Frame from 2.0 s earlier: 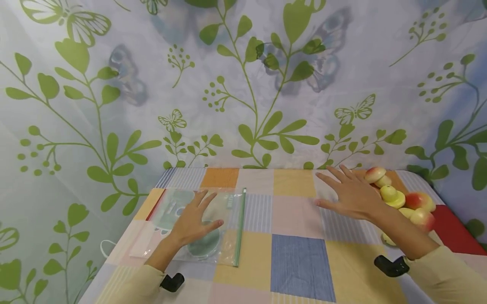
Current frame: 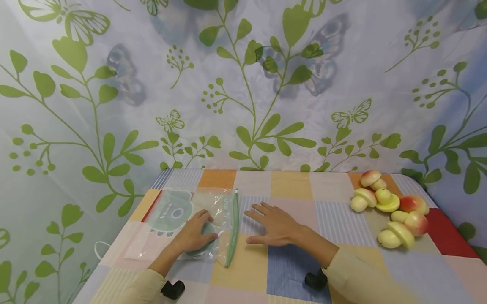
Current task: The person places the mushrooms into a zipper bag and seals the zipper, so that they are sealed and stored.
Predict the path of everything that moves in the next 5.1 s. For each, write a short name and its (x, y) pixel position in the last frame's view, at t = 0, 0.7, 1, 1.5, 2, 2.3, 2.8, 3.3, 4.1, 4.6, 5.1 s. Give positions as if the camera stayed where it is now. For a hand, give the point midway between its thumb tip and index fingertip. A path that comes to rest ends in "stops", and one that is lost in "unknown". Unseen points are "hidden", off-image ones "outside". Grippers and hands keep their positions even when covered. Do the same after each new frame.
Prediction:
left hand: (218, 230) (218, 230) (218, 230) (215, 226) (218, 221) (219, 223) (222, 224) (223, 226) (220, 223) (223, 219) (231, 219)
right hand: (250, 226) (238, 233) (236, 235) stops

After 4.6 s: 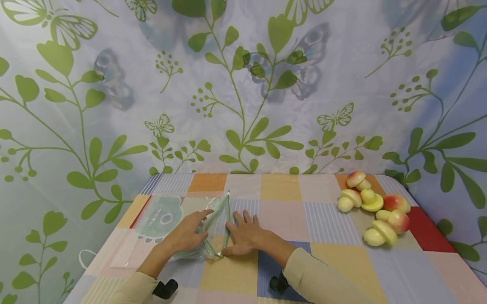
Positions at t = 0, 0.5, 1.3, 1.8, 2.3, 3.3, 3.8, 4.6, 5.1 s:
left hand: (213, 222) (221, 221) (219, 221) (214, 220) (216, 220) (211, 232) stops

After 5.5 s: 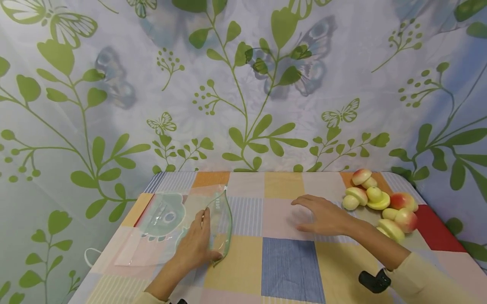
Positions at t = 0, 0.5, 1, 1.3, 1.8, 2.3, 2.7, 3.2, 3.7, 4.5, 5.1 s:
yellow toy mushroom: (390, 230) (390, 230) (390, 230) (390, 230) (390, 230) (383, 236) (378, 236) (371, 230) (363, 226) (338, 225) (324, 222)
right hand: (298, 216) (324, 220) (353, 228) (365, 234) (374, 239) (378, 240) (373, 241) (362, 232) (355, 224) (338, 220) (326, 218)

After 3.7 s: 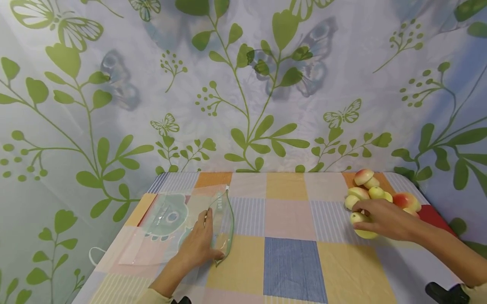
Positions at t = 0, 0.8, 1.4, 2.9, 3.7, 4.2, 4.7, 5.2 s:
yellow toy mushroom: (364, 225) (339, 223) (325, 220) (275, 209) (248, 209) (232, 211) (225, 211) (225, 212)
right hand: (357, 223) (340, 220) (328, 218) (284, 207) (255, 207) (240, 209) (232, 210) (231, 208)

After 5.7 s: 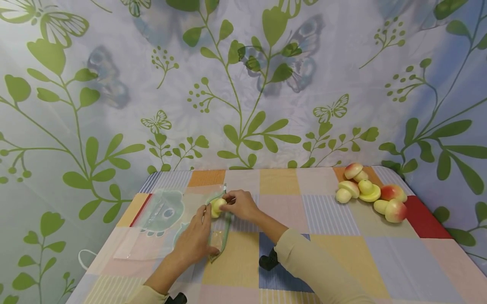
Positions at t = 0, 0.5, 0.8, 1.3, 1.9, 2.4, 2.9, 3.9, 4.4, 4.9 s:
yellow toy mushroom: (218, 208) (214, 205) (210, 204) (201, 207) stops
right hand: (223, 204) (222, 205) (220, 205) (215, 208) (223, 208) (231, 206) (242, 203) (275, 198) (296, 197) (322, 192)

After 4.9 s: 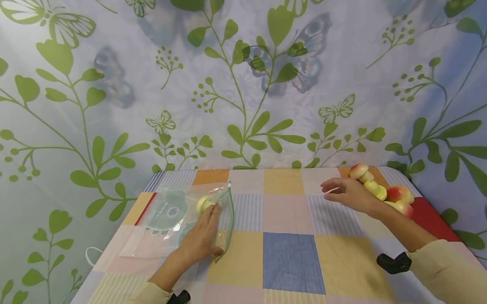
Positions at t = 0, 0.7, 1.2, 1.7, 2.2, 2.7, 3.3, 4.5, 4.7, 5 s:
red-capped yellow toy mushroom: (400, 210) (400, 210) (400, 210) (400, 210) (402, 214) (406, 219) (398, 208) (370, 200) (365, 200) (357, 199)
right hand: (327, 192) (371, 189) (388, 197) (394, 207) (402, 210) (402, 213) (401, 198) (378, 194) (373, 194) (367, 193)

